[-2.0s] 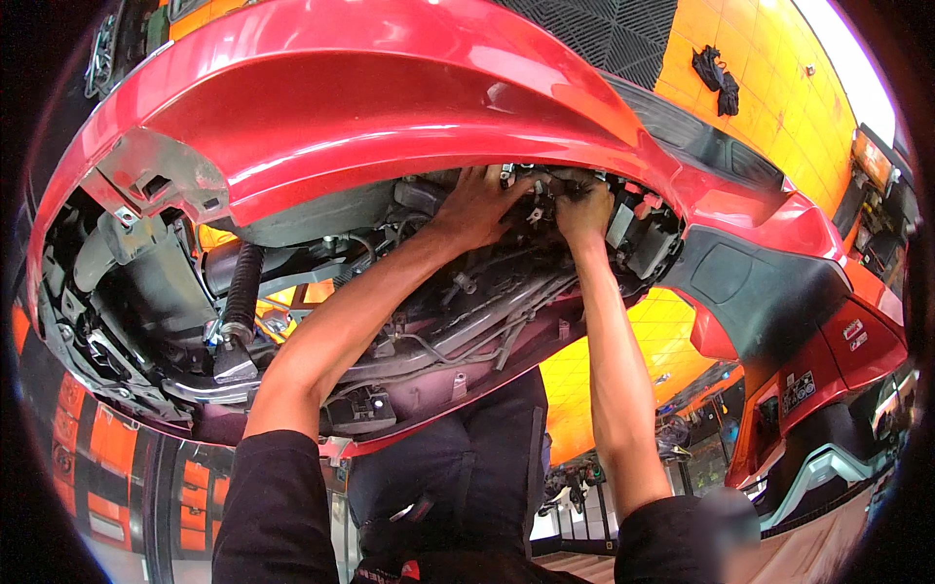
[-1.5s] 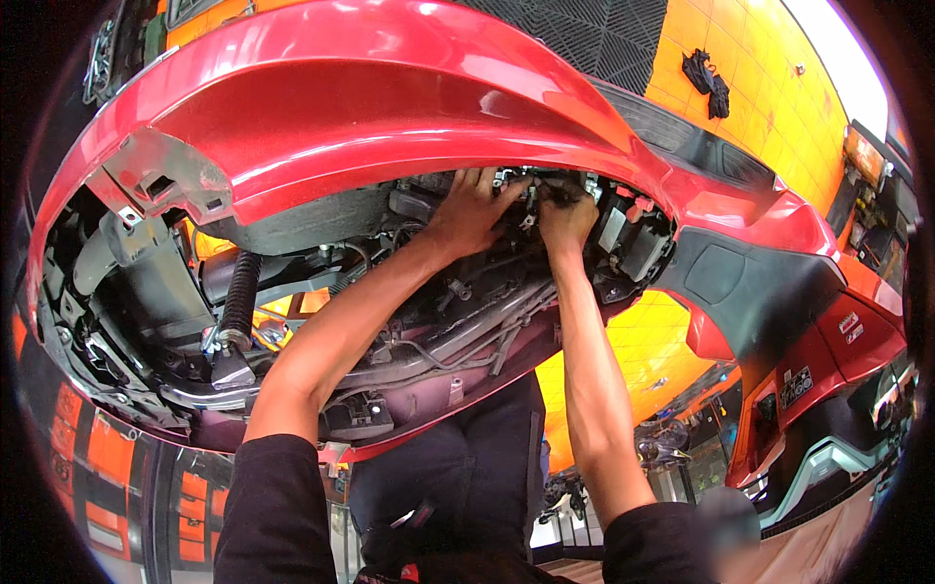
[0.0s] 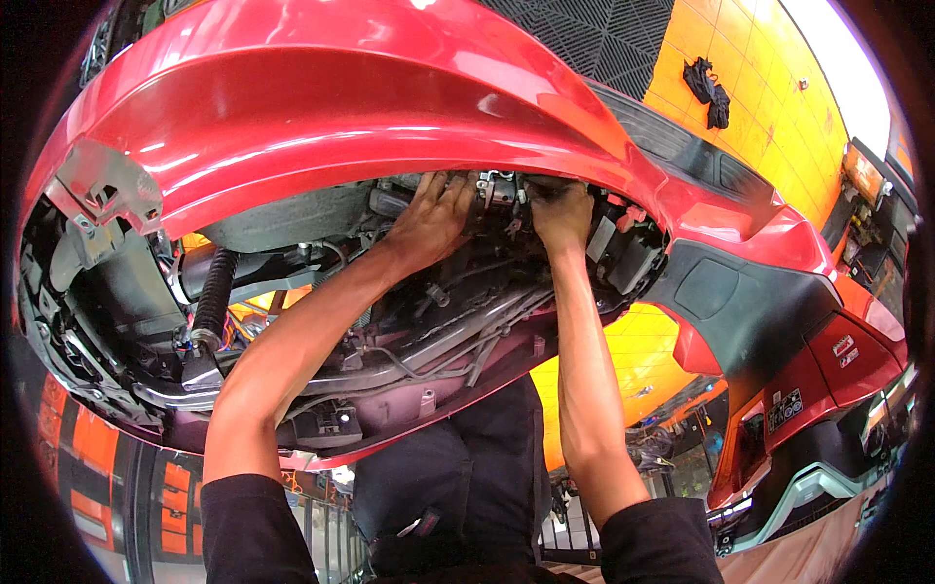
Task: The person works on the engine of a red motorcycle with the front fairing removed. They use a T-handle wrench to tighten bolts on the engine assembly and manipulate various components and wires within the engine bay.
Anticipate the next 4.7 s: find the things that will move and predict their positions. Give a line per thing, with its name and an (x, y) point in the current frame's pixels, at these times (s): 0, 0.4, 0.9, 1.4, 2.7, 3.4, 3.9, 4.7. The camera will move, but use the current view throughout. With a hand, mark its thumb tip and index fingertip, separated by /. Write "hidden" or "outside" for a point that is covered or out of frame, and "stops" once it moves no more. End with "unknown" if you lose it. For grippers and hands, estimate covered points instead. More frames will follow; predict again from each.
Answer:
left hand: (461, 236)/(475, 168) (460, 237)/(471, 174) (460, 229)/(467, 166) (454, 218)/(459, 163) (472, 217)/(481, 145) (477, 221)/(487, 154) (477, 224)/(487, 155) (507, 234)/(536, 203)
right hand: (525, 182)/(545, 172) (537, 195)/(552, 186) (524, 181)/(538, 183) (640, 252)/(631, 233) (567, 248)/(574, 234) (539, 220)/(542, 209) (540, 227)/(540, 213) (548, 225)/(551, 217)

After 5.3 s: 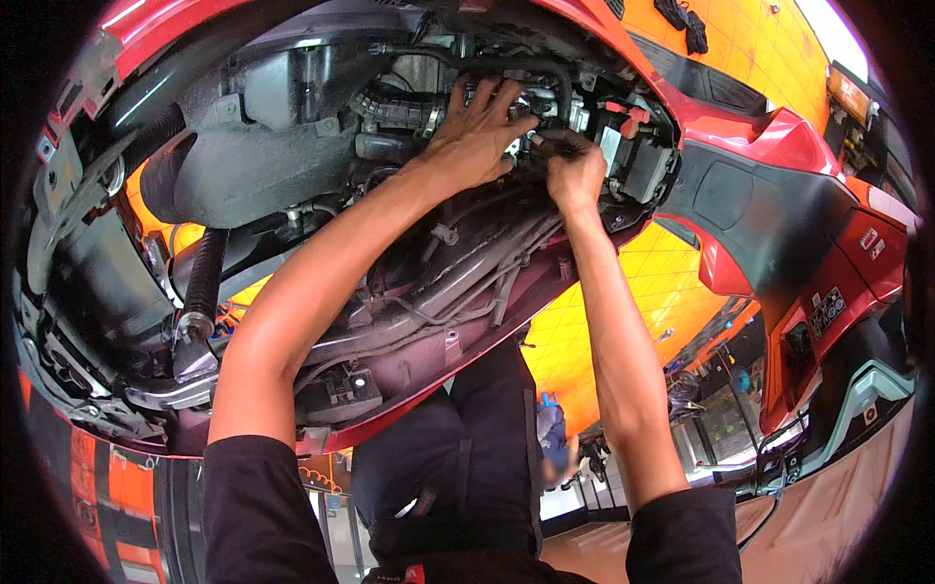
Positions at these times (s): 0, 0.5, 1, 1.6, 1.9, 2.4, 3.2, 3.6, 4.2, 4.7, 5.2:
metal T-handle wrench: hidden hidden hidden hidden hidden hidden hidden hidden hidden (648, 356) (592, 251)
left hand: (505, 161)/(533, 119) (503, 160)/(533, 118) (508, 159)/(527, 117) (504, 161)/(527, 120) (507, 161)/(531, 119) (502, 162)/(523, 125) (504, 158)/(521, 110) (482, 147)/(506, 95) (486, 140)/(515, 92) (500, 150)/(512, 90) (510, 154)/(519, 109)
right hand: (542, 143)/(546, 133) (537, 141)/(544, 133) (528, 165)/(542, 150) (527, 163)/(562, 142) (541, 159)/(549, 150) (521, 167)/(526, 159) (530, 143)/(544, 140) (630, 267)/(619, 269) (596, 213)/(598, 210) (640, 416)/(653, 404) (607, 315)/(619, 293)

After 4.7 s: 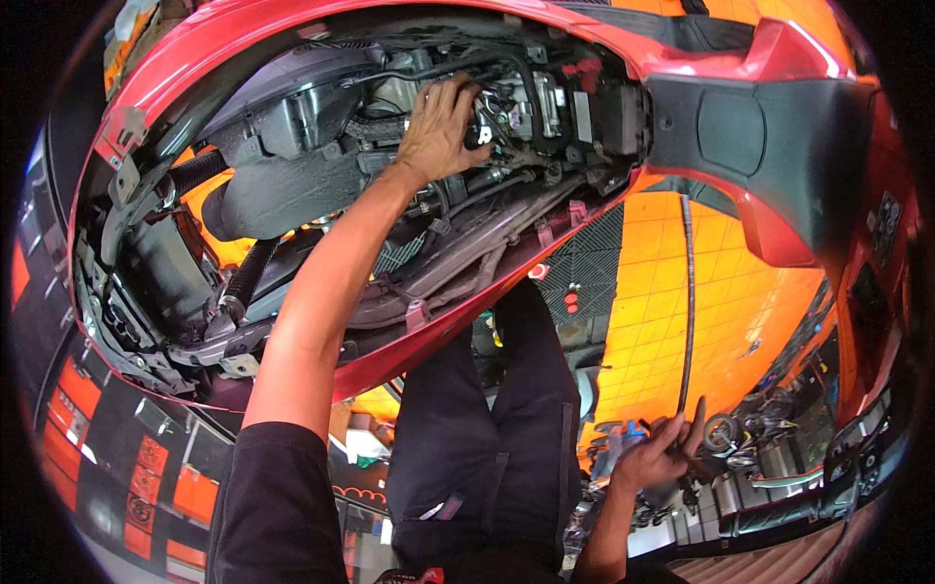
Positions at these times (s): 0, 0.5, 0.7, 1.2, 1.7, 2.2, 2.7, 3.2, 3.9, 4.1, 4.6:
metal T-handle wrench: (687, 343) (551, 204) (536, 194) (513, 199) (469, 214) (405, 219) (429, 216) (438, 210) (425, 207) (417, 200) (438, 206)
left hand: (486, 144)/(475, 87) (497, 147)/(493, 103) (499, 148)/(495, 107) (500, 149)/(496, 108) (504, 167)/(515, 135) (462, 169)/(481, 137) (484, 169)/(501, 135) (473, 168)/(491, 124) (451, 159)/(467, 102) stops
right hand: (680, 418)/(699, 403) (582, 272)/(587, 242) (568, 262)/(572, 233) (533, 281)/(523, 228) (425, 233)/(421, 174) (431, 202)/(412, 150) (457, 209)/(448, 154) (462, 200)/(458, 149) (456, 200)/(442, 158) (453, 195)/(442, 159) (476, 204)/(463, 156)

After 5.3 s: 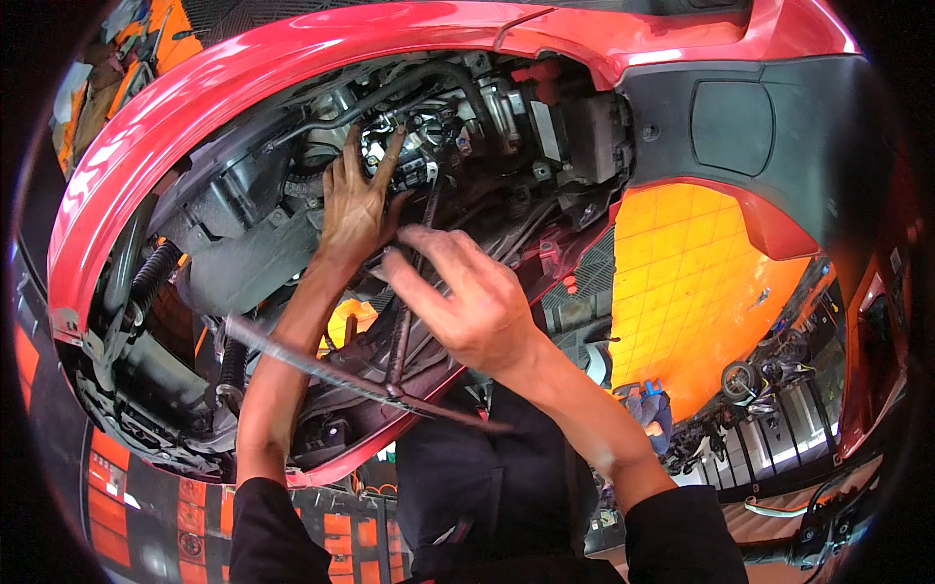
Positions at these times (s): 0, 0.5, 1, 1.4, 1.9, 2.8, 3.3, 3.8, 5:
metal T-handle wrench: (403, 321) (380, 313) (338, 285) (400, 297) (391, 268) (434, 252) (423, 305) (413, 307) (392, 242)
left hand: (401, 192)/(402, 128) (396, 192)/(399, 128) (395, 188)/(403, 131) (414, 231)/(422, 185) (422, 223)/(429, 182) (454, 218)/(450, 179) (449, 243)/(457, 214) (437, 205)/(433, 159) (430, 181)/(412, 146)
right hand: (414, 295)/(398, 256) (410, 279)/(392, 242) (383, 255)/(377, 223) (412, 248)/(388, 216) (413, 254)/(382, 209) (380, 336)/(382, 292) (431, 408)/(374, 332) (459, 400)/(422, 332) (424, 243)/(370, 203)

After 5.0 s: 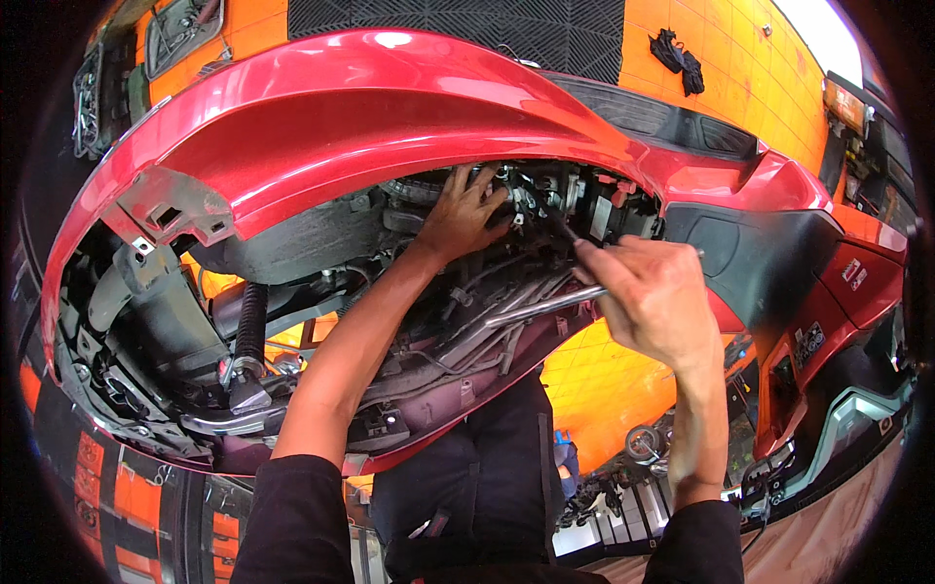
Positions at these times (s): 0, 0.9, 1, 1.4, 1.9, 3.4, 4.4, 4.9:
metal T-handle wrench: (587, 277) (488, 264) (519, 227) (460, 269) (482, 263) (571, 200) (591, 207) (603, 221)
left hand: (502, 224)/(501, 192) (508, 211)/(517, 197) (510, 209)/(519, 196) (511, 209)/(518, 194) (509, 204)/(515, 192) (546, 188)/(544, 166) (555, 195)/(553, 169) (556, 193)/(555, 167)
right hand: (603, 283)/(588, 253) (534, 324)/(531, 260) (512, 340)/(500, 267) (510, 347)/(504, 261) (505, 331)/(522, 278) (569, 277)/(543, 248) (575, 292)/(568, 266) (592, 264)/(598, 230)

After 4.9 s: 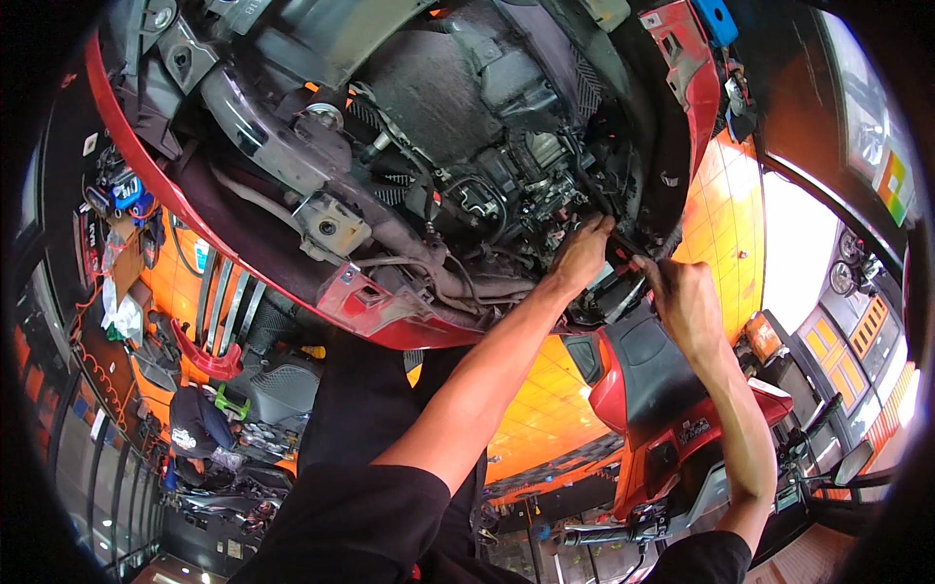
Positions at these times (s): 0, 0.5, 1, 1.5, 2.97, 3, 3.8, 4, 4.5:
metal T-handle wrench: (640, 266) (627, 245) (650, 255) (643, 257) (657, 265) (635, 255) (653, 260) (652, 267) (651, 256)
left hand: (601, 236)/(611, 221) (604, 231)/(607, 224) (601, 237)/(612, 222) (596, 236)/(605, 217) (592, 234)/(600, 216) (585, 229)/(593, 211) (601, 245)/(610, 222) stops
right hand: (651, 276)/(658, 263) (669, 283)/(664, 238) (672, 279)/(664, 242) (660, 280)/(646, 239) (662, 283)/(657, 260) (661, 275)/(654, 247) (669, 267)/(667, 254) (665, 281)/(668, 269) (670, 280)/(669, 254)

